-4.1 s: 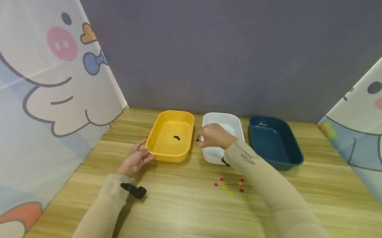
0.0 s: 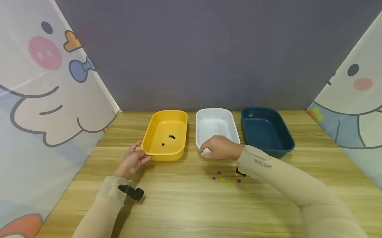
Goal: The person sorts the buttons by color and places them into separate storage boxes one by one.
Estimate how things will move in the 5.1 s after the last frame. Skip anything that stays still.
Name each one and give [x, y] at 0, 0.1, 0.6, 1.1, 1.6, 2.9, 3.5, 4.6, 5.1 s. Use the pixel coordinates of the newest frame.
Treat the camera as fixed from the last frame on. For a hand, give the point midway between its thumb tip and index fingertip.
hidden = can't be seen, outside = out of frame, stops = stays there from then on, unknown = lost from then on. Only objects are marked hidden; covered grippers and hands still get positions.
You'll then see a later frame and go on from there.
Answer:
right hand: [201, 157] [207, 158] [230, 163] [248, 164] [252, 170] [249, 191] stops

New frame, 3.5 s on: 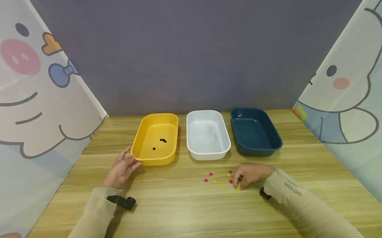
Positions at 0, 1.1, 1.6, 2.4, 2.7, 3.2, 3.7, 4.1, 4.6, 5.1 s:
yellow button: [239, 188] [239, 187] [237, 186] [214, 143] [208, 129] [204, 122] [200, 121] [198, 128] [198, 134] [198, 134]
right hand: [241, 194] [241, 194] [242, 191] [215, 145] [209, 131] [205, 123] [201, 121] [202, 128] [203, 126] [209, 119]

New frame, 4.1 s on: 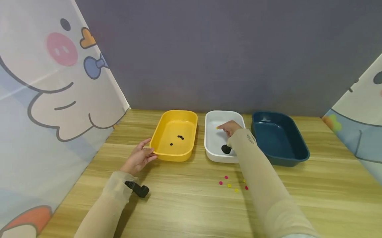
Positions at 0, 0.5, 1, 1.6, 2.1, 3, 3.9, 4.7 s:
yellow button: [229, 186] [229, 186] [229, 186] [229, 186] [229, 186] [229, 186] [228, 185] [226, 168]
right hand: [221, 129] [222, 127] [229, 120] [235, 162] [232, 184] [234, 189] [233, 190] [229, 174]

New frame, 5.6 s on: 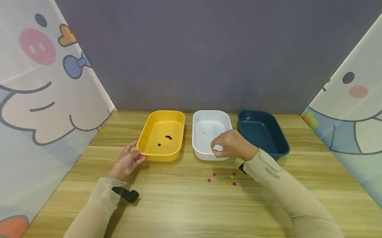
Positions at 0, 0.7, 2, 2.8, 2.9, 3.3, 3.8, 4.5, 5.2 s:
yellow button: [213, 149] [210, 141] [203, 128] [203, 122] [203, 122] [205, 125] [204, 132] [201, 138] [201, 138]
right hand: [214, 151] [211, 143] [204, 128] [204, 122] [204, 122] [206, 126] [205, 133] stops

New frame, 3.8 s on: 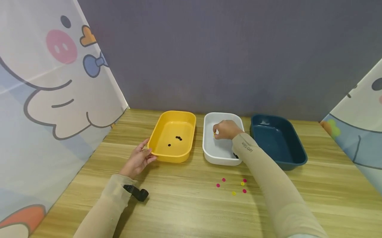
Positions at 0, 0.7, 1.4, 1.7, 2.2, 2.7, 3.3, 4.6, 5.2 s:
right hand: [216, 135] [213, 137] [214, 135] [224, 147] [234, 161] [235, 169] [232, 178] [237, 196] [237, 195]

